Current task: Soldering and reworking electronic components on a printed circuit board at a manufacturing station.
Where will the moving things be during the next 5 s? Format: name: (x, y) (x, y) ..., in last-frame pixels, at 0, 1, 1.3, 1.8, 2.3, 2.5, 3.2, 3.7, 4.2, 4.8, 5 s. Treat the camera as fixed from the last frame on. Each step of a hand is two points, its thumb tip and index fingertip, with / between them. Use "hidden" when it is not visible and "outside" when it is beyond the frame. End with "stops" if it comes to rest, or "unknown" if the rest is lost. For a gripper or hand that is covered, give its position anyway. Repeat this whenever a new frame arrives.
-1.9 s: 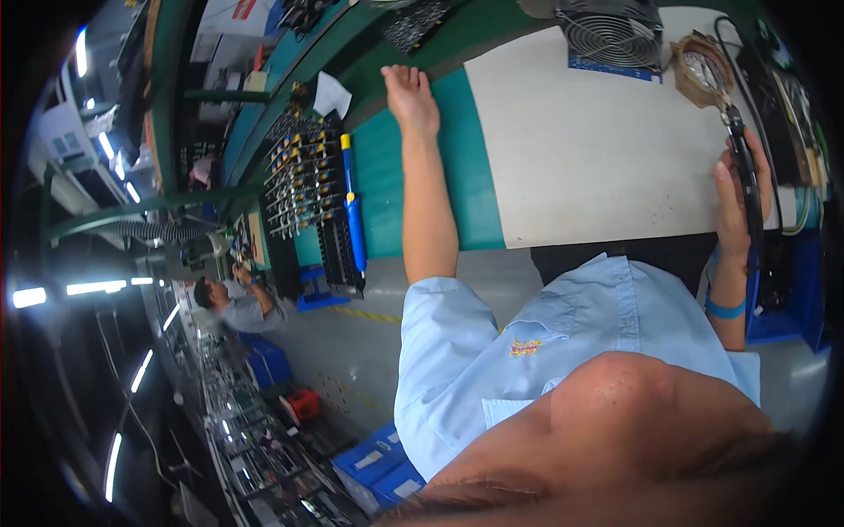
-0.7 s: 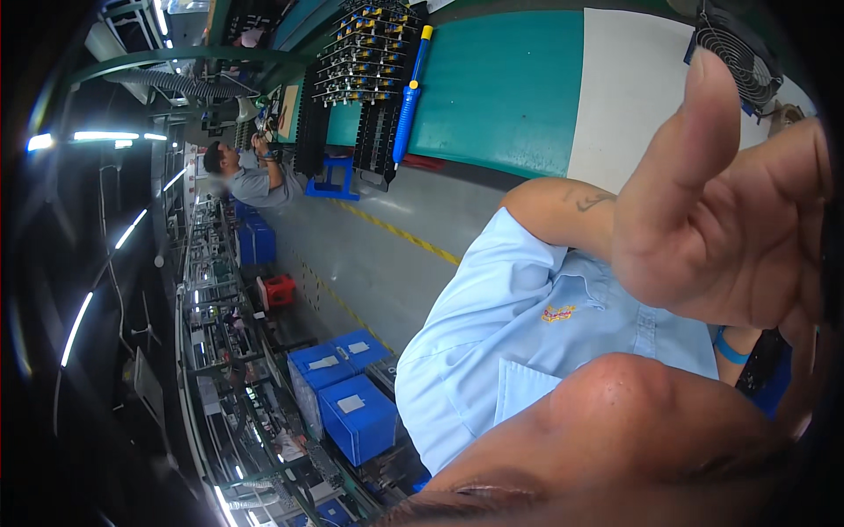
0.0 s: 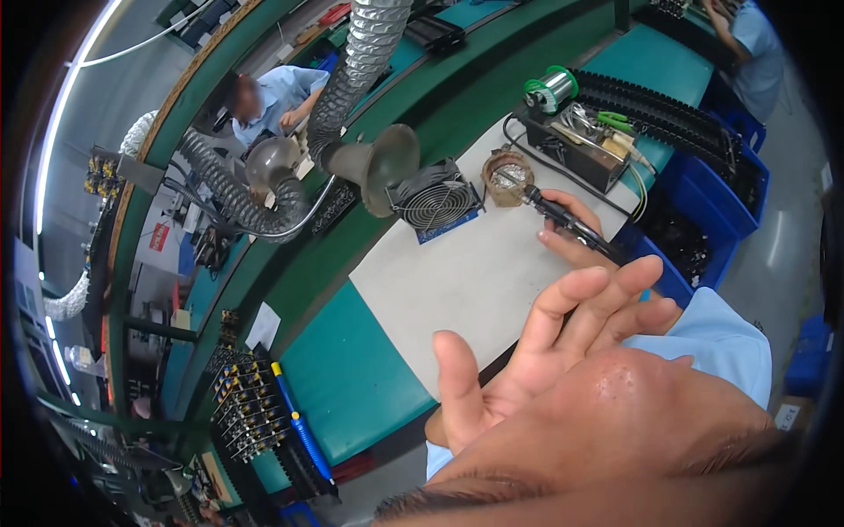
black soldering iron with solder feed tube: (557, 213) (554, 221) (542, 218) (471, 297) (556, 206) (549, 209) (548, 214) (547, 217) (563, 218) (558, 229) (562, 230)
left hand: (444, 329)/(611, 259) (498, 345)/(649, 255) (477, 426)/(514, 319) (404, 489)/(353, 405) (427, 373)/(389, 360) (412, 358)/(387, 352) (415, 356)/(397, 350) (420, 354)/(401, 347) (346, 289)/(322, 286) (311, 274)/(293, 279) (314, 273)/(294, 279)
right hand: (545, 238)/(538, 199) (511, 362)/(495, 326) (462, 454)/(422, 426) outside/(376, 507) (558, 224)/(555, 190) (549, 233)/(544, 196) (546, 238)/(537, 203) (542, 238)/(534, 201) (559, 242)/(552, 208) (556, 247)/(547, 212) (556, 247)/(546, 216)

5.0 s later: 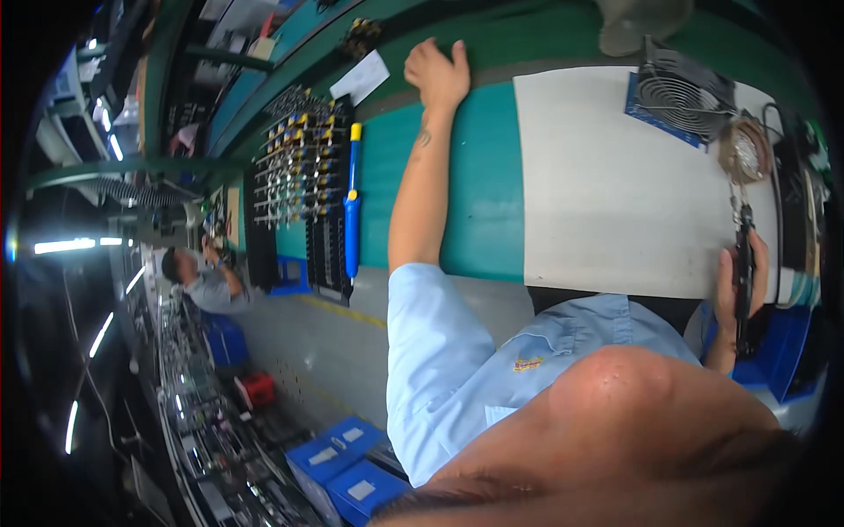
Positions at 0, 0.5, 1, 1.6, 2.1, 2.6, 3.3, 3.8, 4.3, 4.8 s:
black printed circuit board panel: (360, 37) (363, 32) (371, 31) (402, 19) (418, 27) (437, 65) (618, 188) (605, 188) (612, 188) (626, 182)
left hand: (462, 48)/(430, 42) (409, 31)/(381, 29) (385, 27)/(366, 31) (404, 19)/(388, 25) (408, 32)/(392, 32) (396, 67)/(382, 70) (582, 126)/(584, 124) (584, 134)/(587, 138) (583, 124)/(586, 133) (584, 129)/(584, 123)
right hand: (725, 256)/(745, 228) (735, 253)/(751, 232) (726, 261)/(747, 240) (725, 255)/(749, 245) (723, 252)/(746, 242) (728, 263)/(751, 250) (734, 258)/(754, 243) stops

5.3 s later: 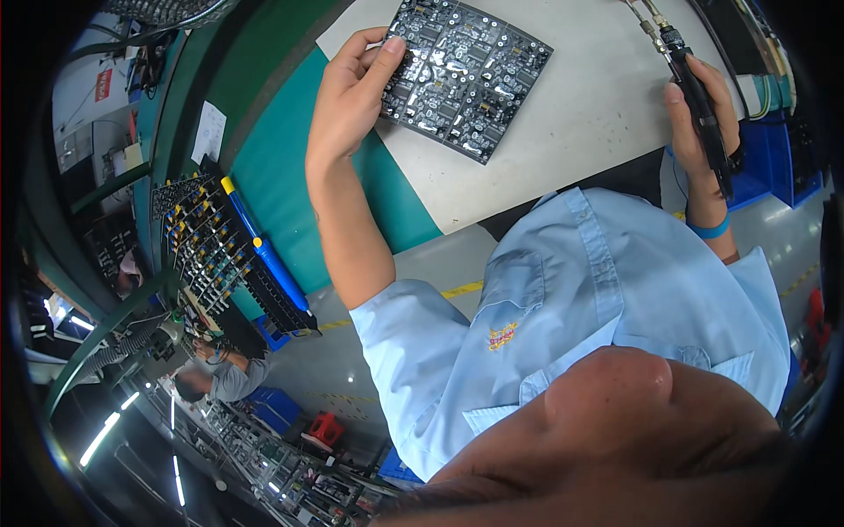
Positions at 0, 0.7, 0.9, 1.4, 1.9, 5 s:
black soldering iron with solder feed tube: (684, 74) (693, 73) (668, 87) (612, 90) (606, 97) (613, 97)
black printed circuit board panel: (462, 75) (444, 65) (424, 60) (421, 59) (422, 64) (444, 65)
left hand: (399, 43)/(403, 38) (359, 30)/(372, 19) (334, 30)/(342, 16) (341, 27)/(339, 16) (350, 27)/(342, 23) (375, 23)/(369, 20)
right hand: (668, 88)/(685, 58) (677, 94)/(692, 59) (660, 110)/(665, 67) (613, 116)/(605, 76) (611, 122)/(599, 86) (614, 125)/(606, 87)

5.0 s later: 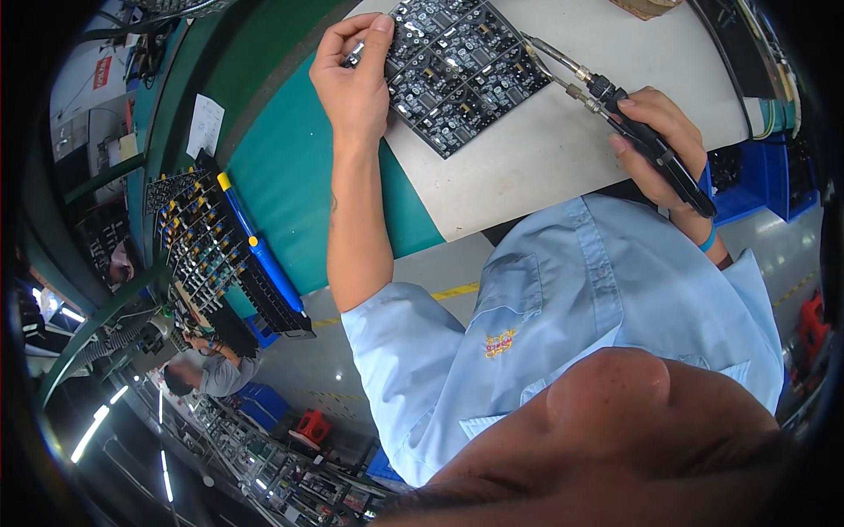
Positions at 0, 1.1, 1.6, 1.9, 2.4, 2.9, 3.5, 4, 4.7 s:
black soldering iron with solder feed tube: (620, 115) (607, 145) (617, 139) (617, 136) (608, 135) (609, 135) (716, 75) (700, 86) (632, 105)
black printed circuit board panel: (452, 71) (452, 72) (451, 73) (453, 72) (453, 73) (452, 72) (444, 73) (437, 64) (459, 71)
right hand: (618, 141)/(614, 105) (614, 169)/(602, 136) (620, 166)/(613, 131) (618, 165)/(613, 129) (612, 165)/(604, 129) (612, 164)/(605, 128) (678, 85)/(693, 48) (677, 81)/(697, 52) (623, 128)/(627, 93)

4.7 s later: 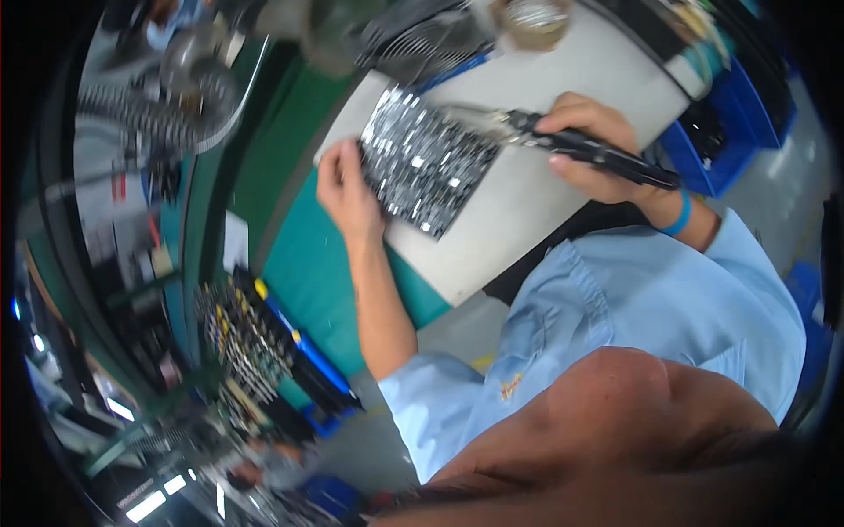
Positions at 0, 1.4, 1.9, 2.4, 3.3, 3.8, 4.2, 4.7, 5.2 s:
black soldering iron with solder feed tube: (554, 138) (533, 156) (587, 95) (542, 114) (527, 128) (529, 127) (530, 124) (541, 138) (539, 137)
right hand: (557, 161)/(542, 131) (549, 177)/(524, 155) (583, 122)/(573, 82) (550, 137)/(536, 99) (538, 153)/(519, 124) (542, 149)/(518, 121) (543, 148)/(518, 118) (555, 160)/(529, 132) (557, 158)/(531, 130)

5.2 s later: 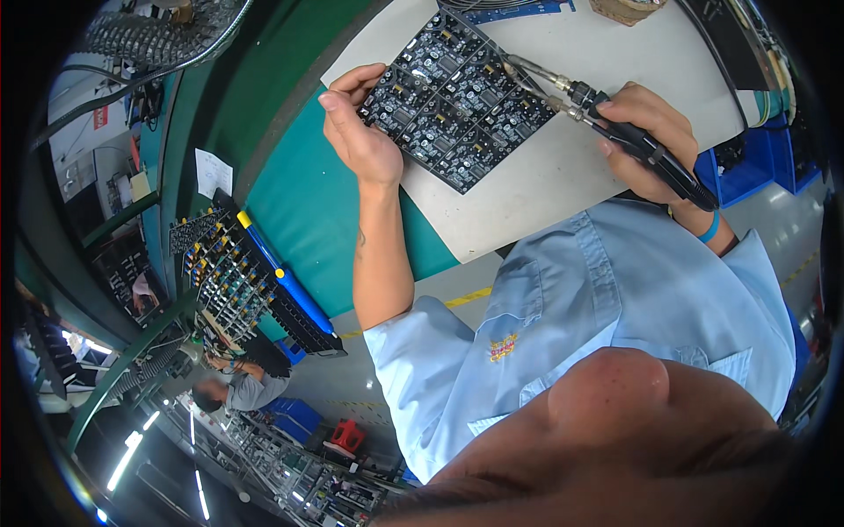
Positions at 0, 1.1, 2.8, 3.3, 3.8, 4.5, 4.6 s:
black soldering iron with solder feed tube: (604, 116) (600, 96) (595, 99) (570, 111) (571, 108) (636, 94) (623, 99)
right hand: (613, 142)/(601, 107) (600, 123)/(592, 86) (600, 125)/(591, 92) (582, 137)/(565, 107) (586, 136)/(568, 103) (634, 115)/(646, 72) (624, 121)/(633, 80)

